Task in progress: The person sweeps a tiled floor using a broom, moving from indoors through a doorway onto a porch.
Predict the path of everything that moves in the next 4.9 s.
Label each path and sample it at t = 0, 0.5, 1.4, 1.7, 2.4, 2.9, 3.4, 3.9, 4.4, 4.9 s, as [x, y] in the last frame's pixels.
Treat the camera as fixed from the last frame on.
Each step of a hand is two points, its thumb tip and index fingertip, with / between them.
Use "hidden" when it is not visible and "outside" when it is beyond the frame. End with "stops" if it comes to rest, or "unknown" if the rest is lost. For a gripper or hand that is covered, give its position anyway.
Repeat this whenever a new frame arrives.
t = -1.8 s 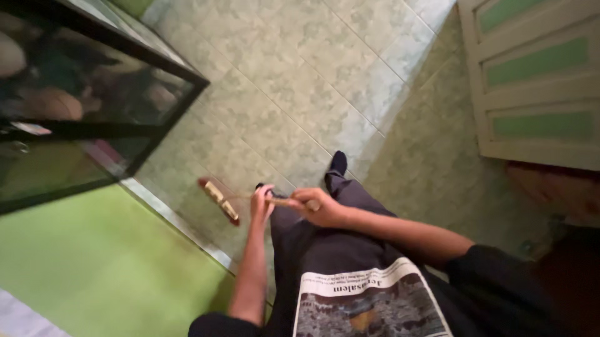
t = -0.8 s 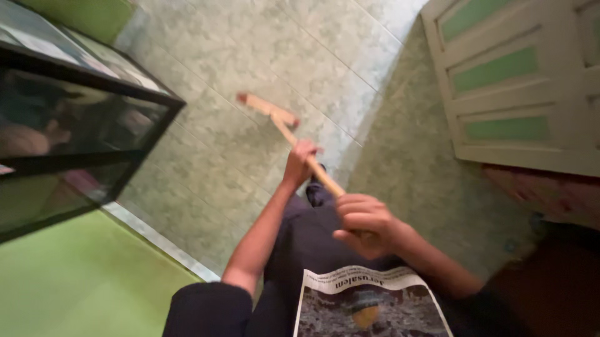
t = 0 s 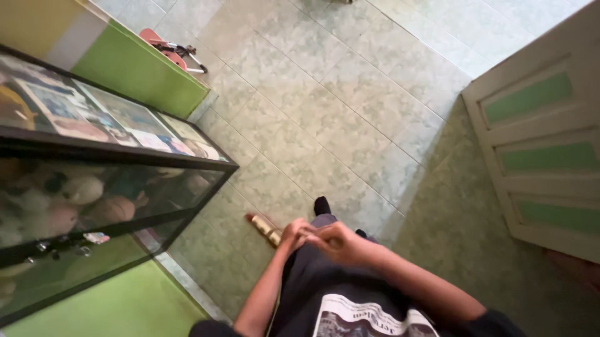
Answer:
broom with red bristles and tan handle: [272, 232] [332, 143] [436, 100] [439, 48] outside outside outside outside outside outside
left hand: [310, 234]/[314, 229] [346, 173]/[355, 172] [426, 137]/[432, 133] [424, 112]/[434, 97] [390, 8]/outside outside outside outside outside outside
right hand: [311, 247]/[313, 250] [329, 222]/[354, 223] [497, 134]/[522, 146] [465, 123]/[479, 130] outside/[450, 10] outside outside outside outside [304, 19]/[303, 19]

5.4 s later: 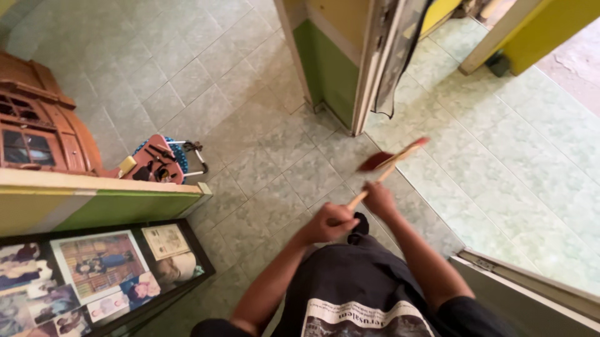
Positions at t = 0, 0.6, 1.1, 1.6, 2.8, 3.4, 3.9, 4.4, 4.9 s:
broom with red bristles and tan handle: [383, 175] [380, 185] [361, 157] [306, 185] [384, 152] [358, 168] [365, 159] [338, 157] [338, 145]
left hand: [356, 223]/[345, 227] [401, 251]/[363, 245] [350, 236]/[325, 233] [265, 271]/[250, 258] [319, 203]/[304, 190] [302, 202]/[287, 190] [297, 203]/[275, 187] [302, 211]/[284, 202] [283, 206]/[267, 192]
right hand: [363, 195]/[364, 189] [367, 203]/[369, 203] [346, 178]/[353, 183] [304, 213]/[307, 210] [360, 170]/[364, 177] [335, 177]/[336, 184] [334, 179]/[341, 186] [336, 181]/[340, 190] [332, 181]/[334, 177]

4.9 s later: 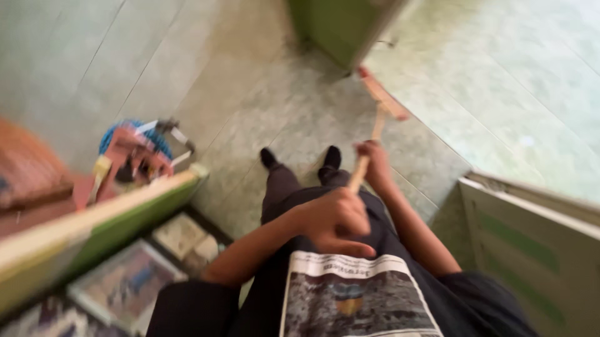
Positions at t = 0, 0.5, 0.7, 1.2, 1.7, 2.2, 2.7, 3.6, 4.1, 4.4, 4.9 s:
broom with red bristles and tan handle: [377, 129] [397, 130] [388, 159] [351, 259] outside outside outside outside [406, 289] [464, 289] outside
left hand: [364, 257]/[330, 235] [356, 217]/[332, 207] [338, 230]/[307, 220] [295, 238]/[276, 236] [325, 312]/[320, 306] outside outside outside outside outside outside
right hand: [359, 156]/[360, 151] [356, 137]/[359, 145] [341, 156]/[346, 160] [316, 210]/[319, 214] [298, 280]/[298, 283] [286, 320]/[279, 325] [326, 302]/[318, 300] [324, 310]/[324, 313] [374, 244]/[370, 244] [420, 236]/[418, 237] [436, 280]/[435, 283]

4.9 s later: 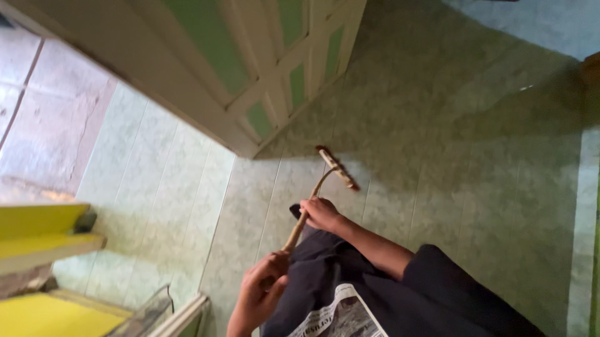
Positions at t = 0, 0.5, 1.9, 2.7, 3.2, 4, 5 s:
broom with red bristles and tan handle: [319, 184] [291, 164] [167, 201] [138, 165] [136, 132] [54, 113] [100, 65]
left hand: [287, 275]/[274, 280] [278, 222]/[264, 238] [200, 244]/[191, 263] [86, 189]/[79, 206] [107, 135]/[103, 147] [77, 147]/[72, 151] [37, 58]/[24, 66]
right hand: [302, 212]/[306, 211] [279, 206]/[289, 202] [198, 220]/[203, 214] [163, 190]/[168, 184] [162, 156]/[173, 156] [85, 140]/[92, 142] [127, 104]/[130, 102]

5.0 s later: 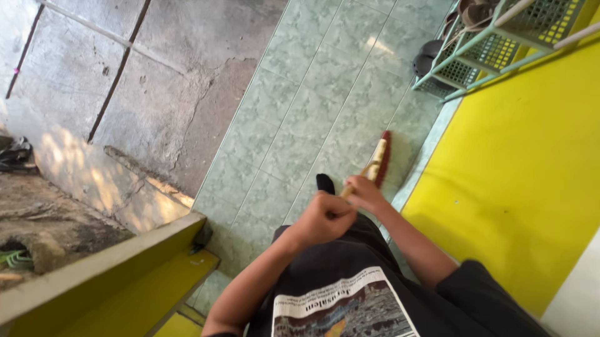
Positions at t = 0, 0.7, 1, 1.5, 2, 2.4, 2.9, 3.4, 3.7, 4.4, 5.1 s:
broom with red bristles and tan handle: [367, 169] [276, 92] [299, 137] [282, 124] [257, 149] [202, 139] [206, 187] outside outside outside outside
left hand: [354, 211]/[332, 220] [332, 177]/[323, 182] [337, 203]/[316, 217] [317, 177]/[308, 181] [293, 212]/[281, 223] [208, 216]/[202, 222] [143, 264]/[120, 258] outside outside outside outside
right hand: [345, 192]/[349, 188] [282, 123]/[286, 127] [296, 163]/[309, 167] [286, 137]/[295, 142] [270, 166]/[281, 168] [218, 155]/[228, 160] [207, 192]/[213, 193] [252, 289]/[261, 296] outside outside outside

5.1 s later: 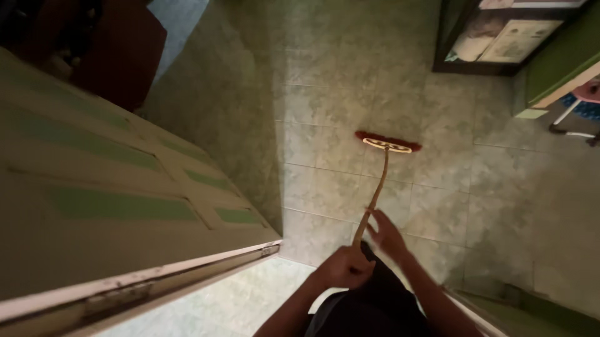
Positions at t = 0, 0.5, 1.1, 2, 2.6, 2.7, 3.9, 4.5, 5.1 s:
broom with red bristles and tan handle: [378, 190] [342, 167] [267, 118] [307, 15] [371, 98] [360, 94] [398, 206] [541, 100] outside
left hand: [372, 268]/[356, 275] [326, 237]/[311, 244] [258, 160]/[248, 169] [259, 20]/[257, 22] [322, 31]/[314, 27] [313, 25]/[308, 15] [369, 131]/[376, 112] [555, 40]/[563, 10] outside
right hand: [366, 227]/[367, 209] [326, 207]/[322, 203] [269, 155]/[268, 144] [283, 53]/[285, 49] [346, 90]/[345, 98] [339, 90]/[338, 98] [380, 187]/[381, 186] [480, 111]/[468, 120] [544, 162]/[548, 172]

